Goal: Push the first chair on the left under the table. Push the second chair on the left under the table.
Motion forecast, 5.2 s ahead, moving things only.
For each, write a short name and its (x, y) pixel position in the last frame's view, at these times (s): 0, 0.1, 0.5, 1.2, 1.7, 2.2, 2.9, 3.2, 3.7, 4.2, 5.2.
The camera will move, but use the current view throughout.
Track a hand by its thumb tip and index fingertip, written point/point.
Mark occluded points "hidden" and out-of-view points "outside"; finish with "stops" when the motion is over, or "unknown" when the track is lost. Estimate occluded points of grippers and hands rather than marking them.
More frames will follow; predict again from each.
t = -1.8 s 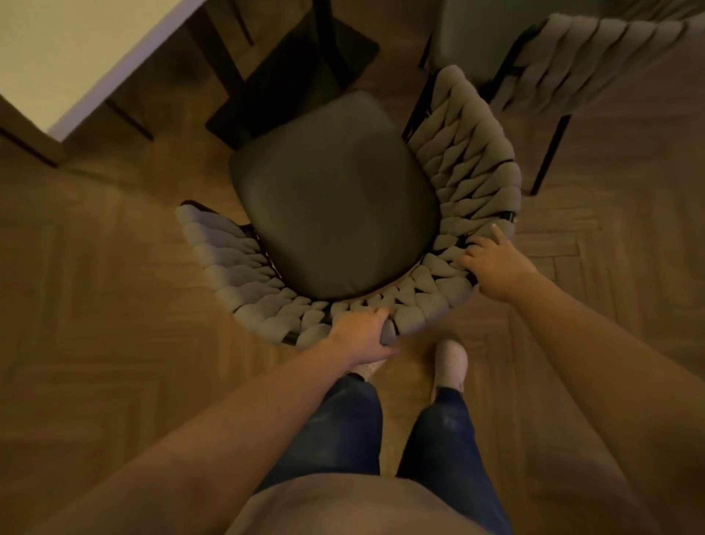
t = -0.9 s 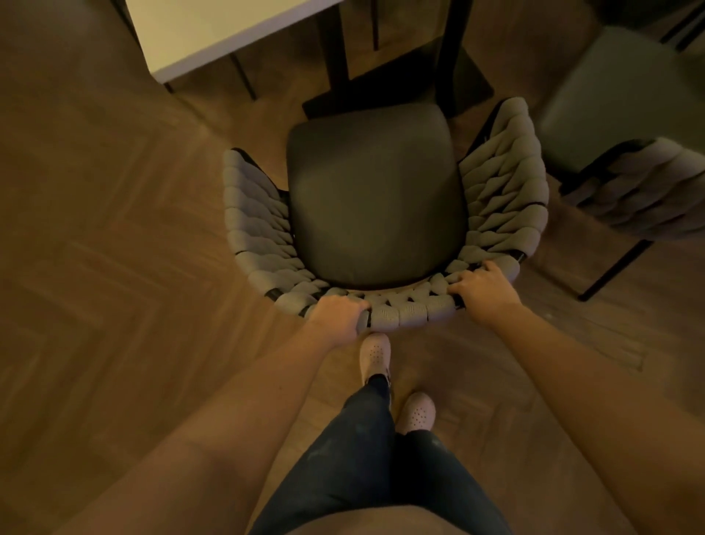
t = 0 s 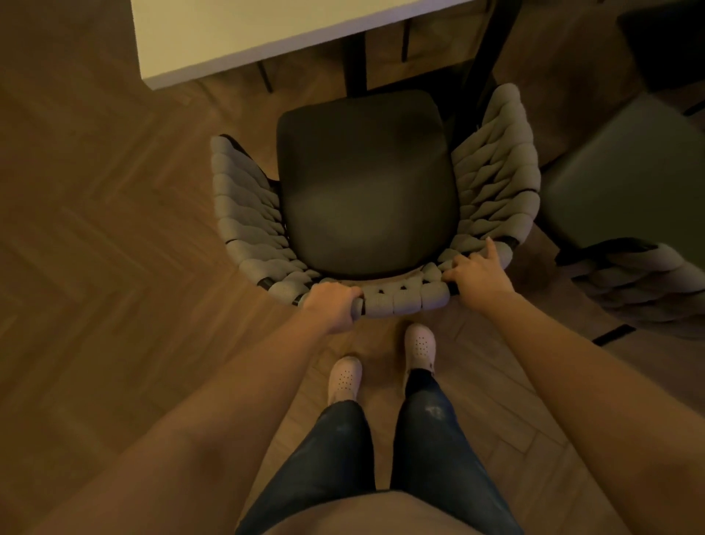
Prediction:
woven chair with dark gray seat: (372, 206) (373, 205) (375, 203) (373, 205) (380, 187) (385, 177) (395, 144) (395, 136) (393, 137) (396, 130) (396, 130)
left hand: (357, 313)/(361, 298) (356, 317)/(360, 297) (311, 275)/(297, 256) (263, 249)/(245, 264) (276, 241)/(262, 260) (285, 228)/(274, 251) (300, 178)/(286, 206) (299, 164)/(287, 190) (302, 164)/(288, 189) (331, 178)/(282, 151) outside
right hand: (455, 283)/(440, 277) (455, 283)/(441, 277) (473, 264)/(456, 243) (494, 234)/(514, 235) (511, 201)/(535, 198) (514, 182)/(544, 175) (528, 143)/(556, 135) (528, 131)/(556, 122) (527, 123)/(556, 121) (505, 141)/(554, 127) outside

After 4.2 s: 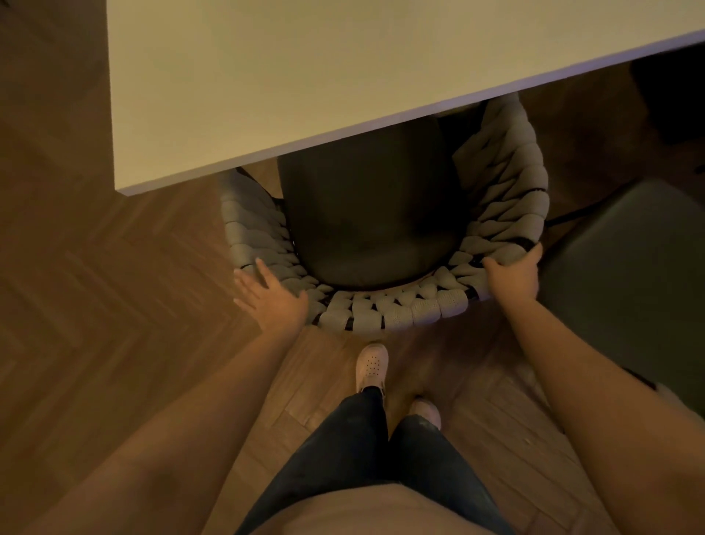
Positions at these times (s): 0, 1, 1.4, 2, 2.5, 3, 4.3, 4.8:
woven chair with gray-green seat: (639, 292) (639, 292) (639, 292) (605, 287) (609, 246) (610, 220) (621, 217) (639, 205)
left hand: (303, 289)/(252, 263) outside outside outside outside outside (702, 300)/(662, 316) outside/(663, 288)
right hand: (487, 257)/(541, 243) outside outside outside outside outside outside outside

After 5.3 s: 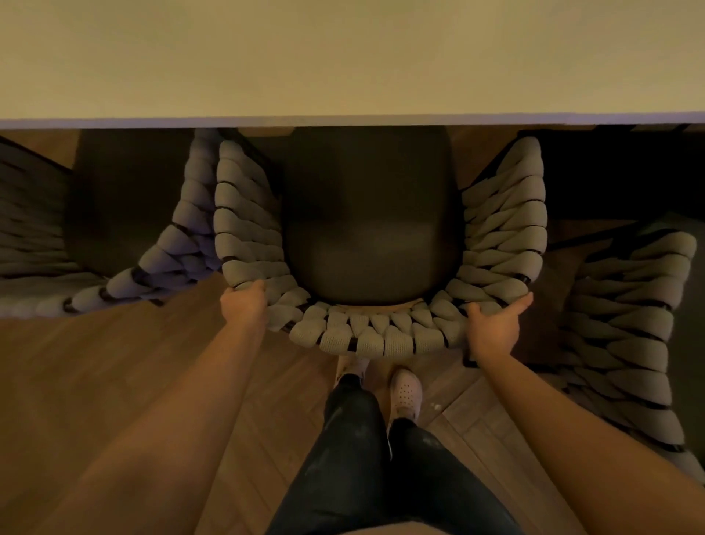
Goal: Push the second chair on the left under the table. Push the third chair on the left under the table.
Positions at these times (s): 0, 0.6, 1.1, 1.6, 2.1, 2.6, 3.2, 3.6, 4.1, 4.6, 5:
woven chair with gray-green seat: (374, 235) (363, 216) stops
woven chair with olive-gray seat: (655, 336) (655, 336) (655, 336) (655, 336) (655, 336) (651, 346) (615, 332) (587, 299) (579, 273) (579, 274) (568, 272)
left hand: (262, 280)/(244, 286) (251, 244)/(234, 258) (300, 266)/(269, 240) (557, 444)/(570, 393) (683, 532)/outside (685, 501)/(682, 473) outside/(692, 506) (695, 491)/(684, 461) (673, 434)/(666, 408) (689, 399)/(641, 362) (618, 372)/(556, 361)
right hand: (474, 304)/(534, 299) (457, 268)/(514, 262) (457, 269)/(516, 255) (656, 453)/outside outside outside outside outside outside outside outside

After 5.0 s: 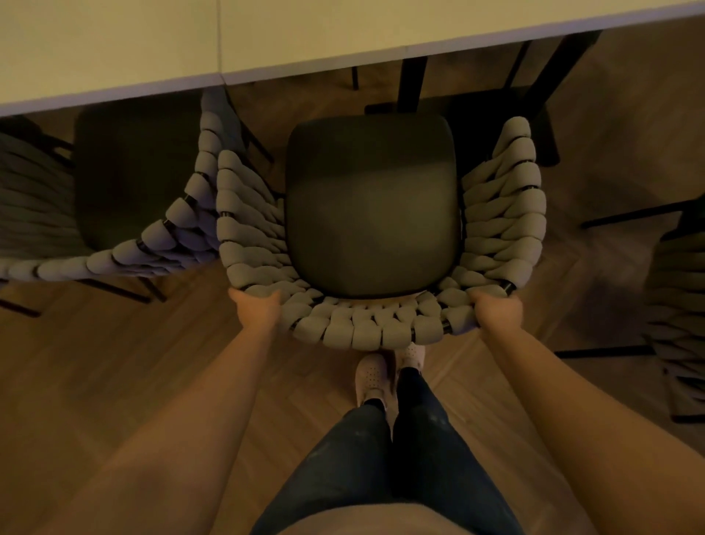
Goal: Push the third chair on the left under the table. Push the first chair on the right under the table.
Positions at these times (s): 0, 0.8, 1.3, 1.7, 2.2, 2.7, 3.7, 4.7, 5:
woven chair with olive-gray seat: (374, 226) (374, 180) (376, 161) (377, 161) (382, 156) (399, 158) stops
woven chair with teal seat: (677, 303) (677, 303) (677, 303) (677, 303) (677, 303) (677, 303) (677, 303) (649, 280) (606, 245)
left hand: (277, 291)/(228, 290) (294, 238)/(245, 243) (287, 198)/(243, 198) (291, 190)/(243, 194) (343, 208)/(308, 233) (470, 324)/(453, 306) outside outside outside
right hand: (473, 297)/(490, 299) (482, 211)/(503, 212) (467, 191)/(491, 192) (467, 190)/(491, 193) (474, 186)/(495, 192) (544, 313)/(578, 290) outside outside outside

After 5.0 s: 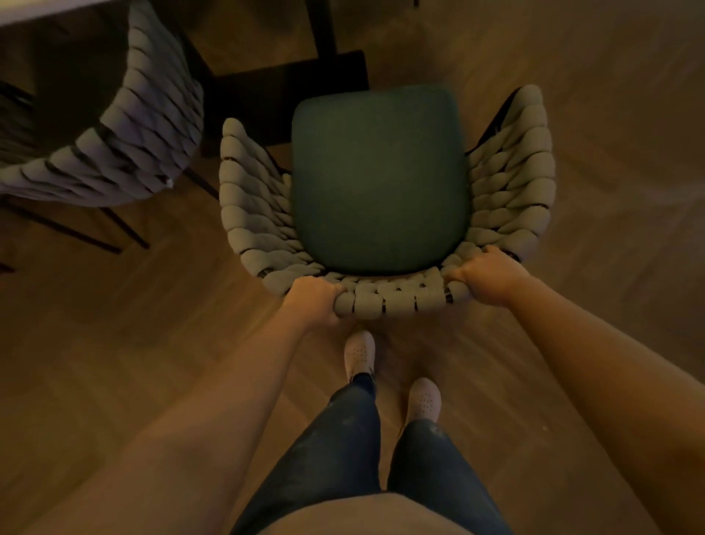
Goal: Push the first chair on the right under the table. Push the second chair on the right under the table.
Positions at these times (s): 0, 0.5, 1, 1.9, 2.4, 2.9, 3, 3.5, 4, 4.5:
woven chair with teal seat: (383, 201) (347, 159) (333, 133) (323, 107) (309, 80) (300, 68) stops
left hand: (345, 309)/(343, 296) (321, 257)/(320, 243) (307, 222)/(308, 206) (280, 172)/(291, 170) (262, 139)/(280, 135) (251, 121)/(266, 115) (250, 121)/(267, 113) (255, 139)/(265, 127) (370, 71)/(362, 61) outside
right hand: (462, 285)/(448, 278) (428, 216)/(413, 215) (408, 178)/(396, 180) (398, 158)/(381, 157) (375, 121)/(362, 119) (361, 104)/(348, 102) (361, 106)/(349, 103) (362, 108)/(347, 103) (402, 61)/(403, 24) outside

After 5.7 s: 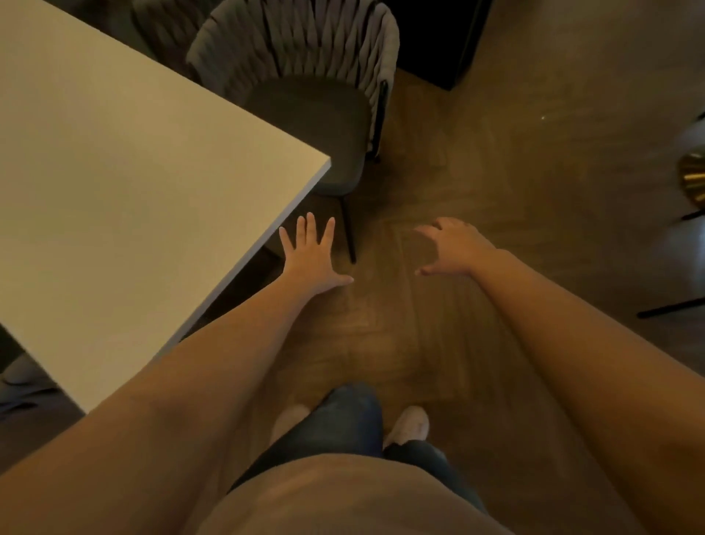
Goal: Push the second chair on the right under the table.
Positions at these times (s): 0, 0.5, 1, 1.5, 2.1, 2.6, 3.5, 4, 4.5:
woven chair with gray-brown seat: (308, 99) (308, 99) (308, 99) (308, 99) (303, 95) (297, 105) (260, 121) (246, 127) (249, 120)
left hand: (354, 277)/(331, 215) (412, 170)/(395, 131) (422, 72)/(392, 50) (415, 29)/(378, 20) (392, 33)/(381, 42) (386, 40)/(377, 47) (349, 82)/(340, 88) (332, 93)/(312, 101) (323, 70)/(330, 88)
right hand: (415, 273)/(416, 224) (458, 147)/(450, 117) (466, 47)/(445, 26) outside outside/(343, 9) (329, 3)/(327, 17) (313, 25)/(310, 38) (301, 32)/(295, 47) (289, 8)/(274, 37)

